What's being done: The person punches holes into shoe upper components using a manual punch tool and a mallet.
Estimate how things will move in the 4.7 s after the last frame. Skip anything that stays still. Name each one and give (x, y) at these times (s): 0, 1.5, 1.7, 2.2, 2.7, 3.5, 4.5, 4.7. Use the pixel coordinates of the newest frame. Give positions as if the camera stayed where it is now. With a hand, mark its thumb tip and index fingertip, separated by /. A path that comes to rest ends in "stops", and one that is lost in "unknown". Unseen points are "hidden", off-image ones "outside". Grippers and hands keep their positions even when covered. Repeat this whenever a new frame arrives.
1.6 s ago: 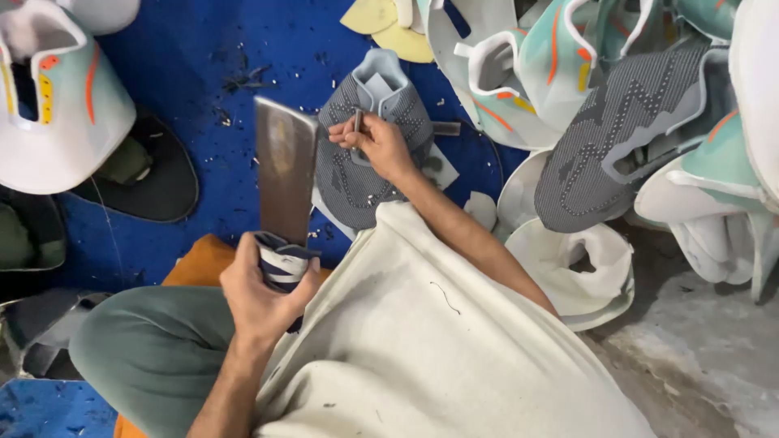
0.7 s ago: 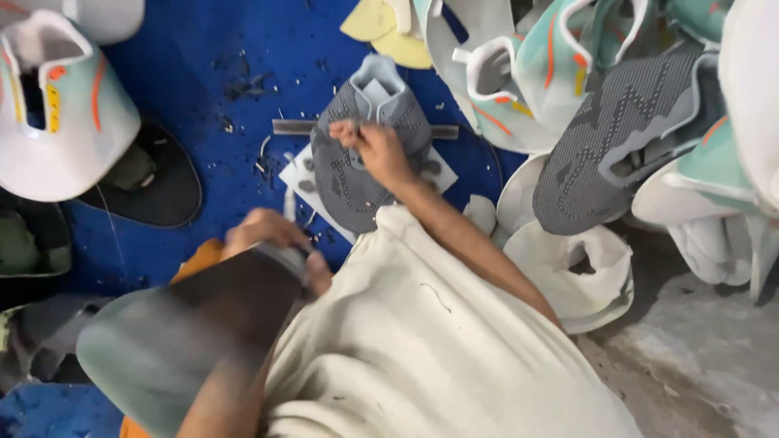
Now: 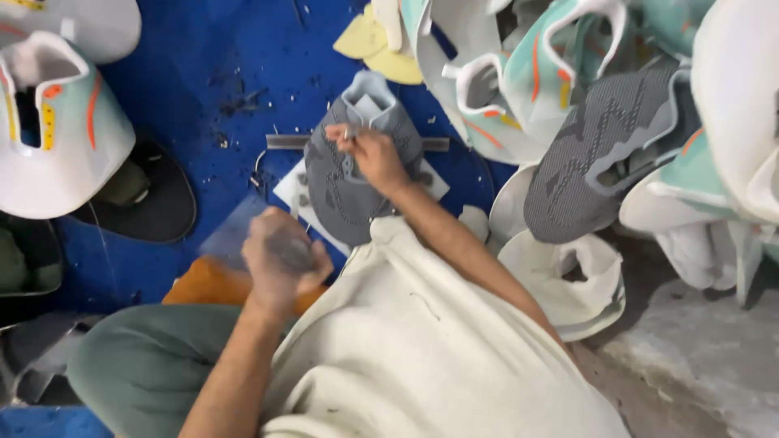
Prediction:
flat metal bar mallet with wrapped handle: (265, 247) (327, 162) (295, 242) (269, 310) stops
small metal hole punch: (349, 135) hidden (394, 115) (433, 158) (416, 9) hidden (434, 139) (435, 143)
grey knit shoe upper with black lining: (362, 164) (362, 164) (362, 164) (378, 163) (339, 141) (248, 90) stops
white and teal shoe upper: (448, 49) (448, 49) (448, 49) (448, 49) outside (370, 57) (358, 144) (363, 142)
left hand: (326, 240)/(292, 222) (334, 207)/(299, 193) (310, 285)/(280, 269) (326, 180)/(297, 162) (238, 160)/(242, 152) (310, 52)/(321, 30) (309, 159)/(267, 129) (318, 154)/(280, 122)
right hand: (339, 141)/(336, 133) (354, 125)/(352, 111) (417, 102)/(409, 107) (424, 154)/(427, 145) (394, 18)/outside (409, 76)/(417, 49) (435, 140)/(428, 120) (443, 151)/(434, 127)

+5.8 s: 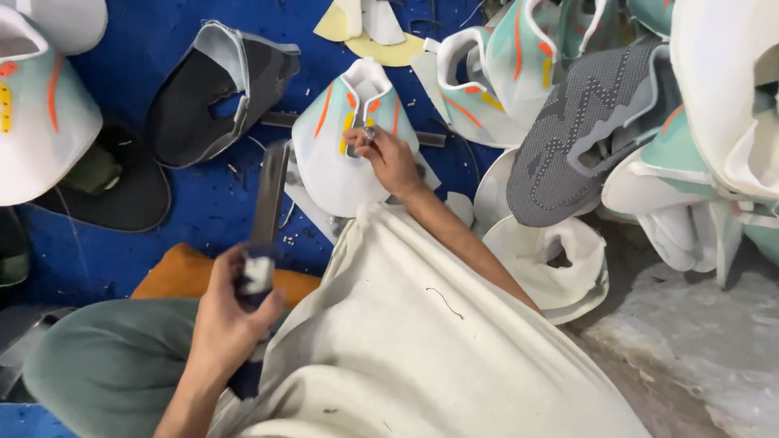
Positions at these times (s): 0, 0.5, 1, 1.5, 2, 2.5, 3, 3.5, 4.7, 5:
flat metal bar mallet with wrapped handle: (260, 243) (335, 206) (220, 269) (280, 183) (306, 193) (334, 178) (263, 161) (309, 179) (249, 201) (184, 348)
small metal hole punch: (368, 136) (368, 127) (369, 117) (374, 105) (390, 100) (385, 97) (380, 93) (393, 92) (343, 119) (339, 140)
left hand: (277, 290)/(250, 250) (333, 255)/(307, 235) (313, 267)/(264, 251) (316, 236)/(285, 226) (327, 232)/(298, 218) (340, 225)/(313, 205) (322, 235)/(274, 214) (326, 229)/(297, 215) (291, 251)/(257, 250) (306, 267)/(259, 241)
right hand: (357, 143)/(357, 135) (369, 150)/(365, 140) (362, 122)/(356, 127) (368, 101)/(368, 109) (370, 102)/(365, 112) (363, 124)/(359, 113) (371, 95)/(370, 96) (398, 78)/(384, 91) (332, 130)/(331, 135) (337, 142)/(332, 144)

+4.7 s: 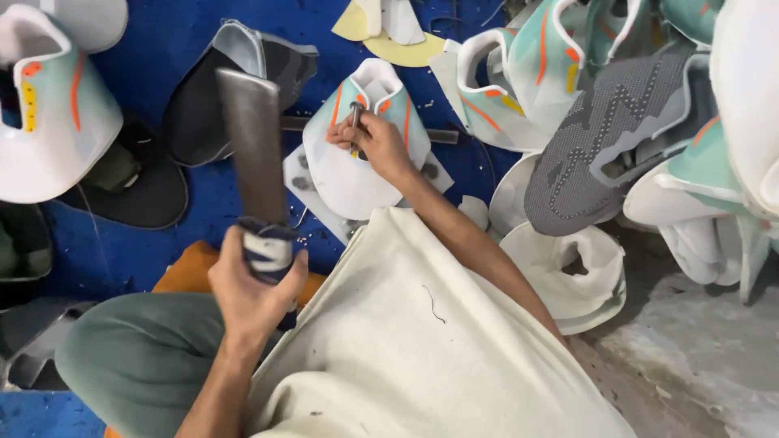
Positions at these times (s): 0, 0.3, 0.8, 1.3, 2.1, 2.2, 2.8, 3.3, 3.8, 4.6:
flat metal bar mallet with wrapped handle: (262, 201) (187, 352) (227, 196) (288, 184) (205, 253) (234, 257) (209, 217) (290, 188) (323, 160) (268, 329)
small metal hole punch: (354, 119) (350, 140) (359, 110) (364, 96) (362, 88) (359, 110) (363, 90) (360, 89) (380, 103) (408, 124)
white and teal shoe upper: (364, 142) (364, 142) (364, 142) (364, 142) (364, 142) (364, 142) (364, 142) (364, 142) (364, 142) (338, 138)
left hand: (302, 251)/(269, 249) (316, 268)/(271, 242) (308, 262)/(253, 245) (320, 237)/(287, 222) (307, 239)/(257, 230) (322, 219)/(289, 208) (309, 235)/(253, 218) (316, 231)/(287, 222) (324, 210)/(290, 195) (345, 150)/(287, 82)
right hand: (344, 130)/(342, 135) (349, 142)/(344, 144) (347, 118)/(346, 120) (363, 86)/(360, 95) (349, 95)/(345, 101) (352, 109)/(347, 103) (352, 93)/(347, 92) (360, 71)/(354, 82) (341, 108)/(343, 92) (383, 133)/(401, 111)

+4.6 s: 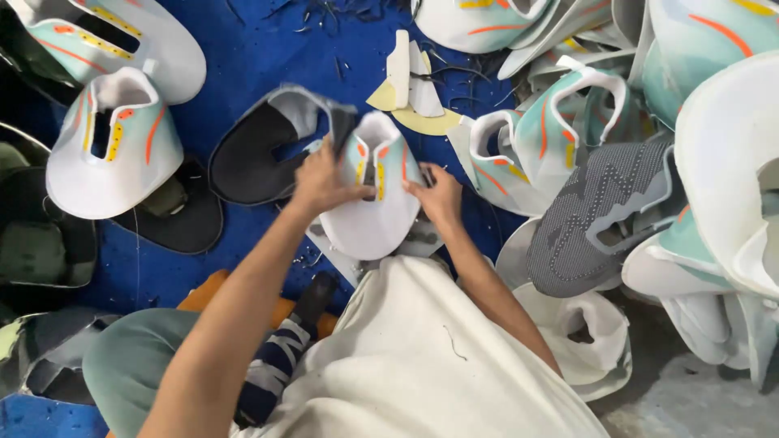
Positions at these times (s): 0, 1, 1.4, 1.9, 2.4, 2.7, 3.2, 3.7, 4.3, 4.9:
flat metal bar mallet with wrapped handle: (278, 355) (278, 355) (278, 355) (278, 355) (278, 355) (278, 355) (278, 355) (289, 337) (364, 256) (294, 294)
small metal hole punch: (428, 178) (443, 143) (439, 220) hidden hidden hidden (416, 180) (399, 184) stops
white and teal shoe upper: (503, 167) (411, 179) (367, 208) (384, 183) (387, 192) (381, 196) (391, 197) stops
left hand: (370, 195)/(326, 133) (355, 253)/(382, 239) (320, 207)/(315, 197) (330, 216)/(349, 193) (361, 263)/(368, 244) (339, 201)/(320, 177) (325, 277)/(307, 243) (296, 344)/(280, 298) (360, 291)/(339, 265) (341, 327)/(301, 275)
right hand: (406, 183)/(423, 165) (420, 143)/(435, 131) (441, 226)/(411, 201) (426, 186)/(413, 167) (429, 231)/(418, 217) (454, 213)/(448, 190) (404, 188)/(404, 183) (391, 191)/(387, 186) (390, 207)/(384, 199) (393, 185)/(392, 186)

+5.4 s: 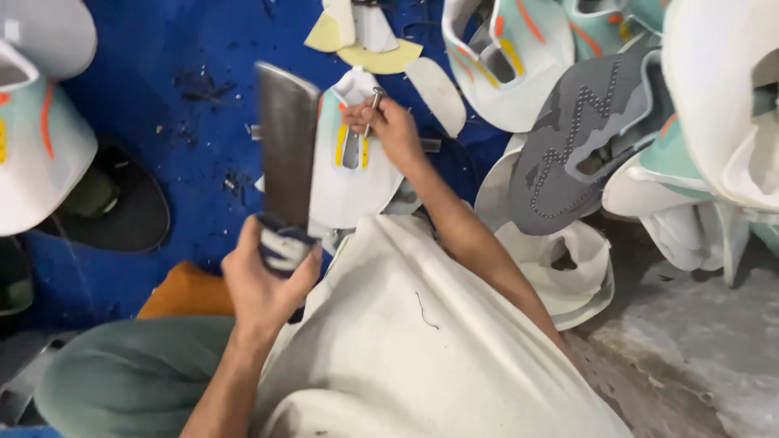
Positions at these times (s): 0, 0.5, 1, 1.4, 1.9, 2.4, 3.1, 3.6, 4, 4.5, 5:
flat metal bar mallet with wrapped handle: (286, 195) (318, 200) (330, 183) (286, 164) (310, 181) (264, 221) (238, 225) (293, 210) (177, 339) (248, 193) (284, 183)
small metal hole punch: (372, 109) (387, 105) (384, 96) (381, 87) (395, 82) (372, 103) (337, 126) (352, 117) (331, 125) (339, 102) (357, 82)
left hand: (317, 245)/(283, 241) (330, 236)/(300, 221) (333, 222)/(301, 210) (321, 228)/(288, 202) (327, 222)/(298, 205) (340, 210)/(308, 185) (290, 280)/(255, 274) (314, 247)/(284, 239) (311, 263)/(262, 241) (299, 253)/(264, 244) (308, 233)/(284, 229)
right hand: (368, 105)/(364, 112) (375, 102)/(371, 109) (361, 122)/(353, 109) (368, 90)/(365, 94) (396, 73)/(382, 81) (360, 104)/(359, 98) (327, 135)/(329, 141) (339, 123)/(336, 123) (322, 133)/(324, 139) (331, 101)/(328, 108) (349, 83)/(341, 92)

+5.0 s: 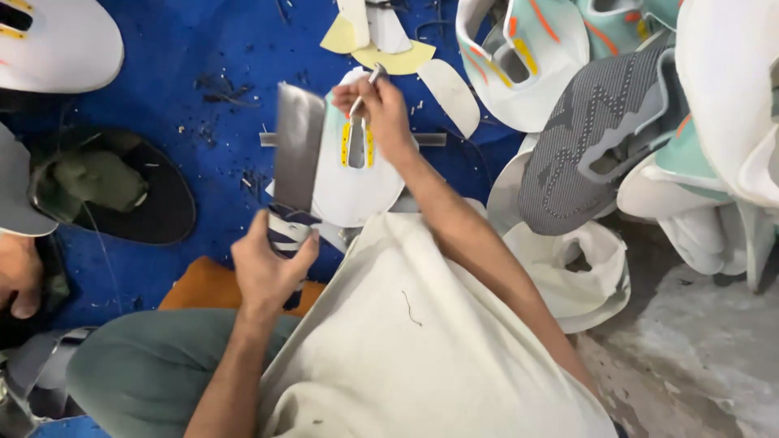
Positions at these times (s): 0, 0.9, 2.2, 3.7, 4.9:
flat metal bar mallet with wrapped handle: (293, 189) (210, 185) (271, 310) (278, 327) (289, 312)
small metal hole punch: (366, 89) (357, 91) (435, 117) (427, 167) (375, 135)
white and teal shoe upper: (522, 58) (522, 58) (522, 58) (352, 174) (349, 157)
left hand: (318, 238)/(294, 234) (303, 253)/(260, 235) (289, 332)/(252, 318) (311, 173)/(313, 154) (310, 339)/(292, 294)
right hand: (359, 90)/(351, 99) (346, 93)/(344, 103) (446, 103)/(432, 105) (404, 192)/(394, 147) (364, 139)/(363, 135)

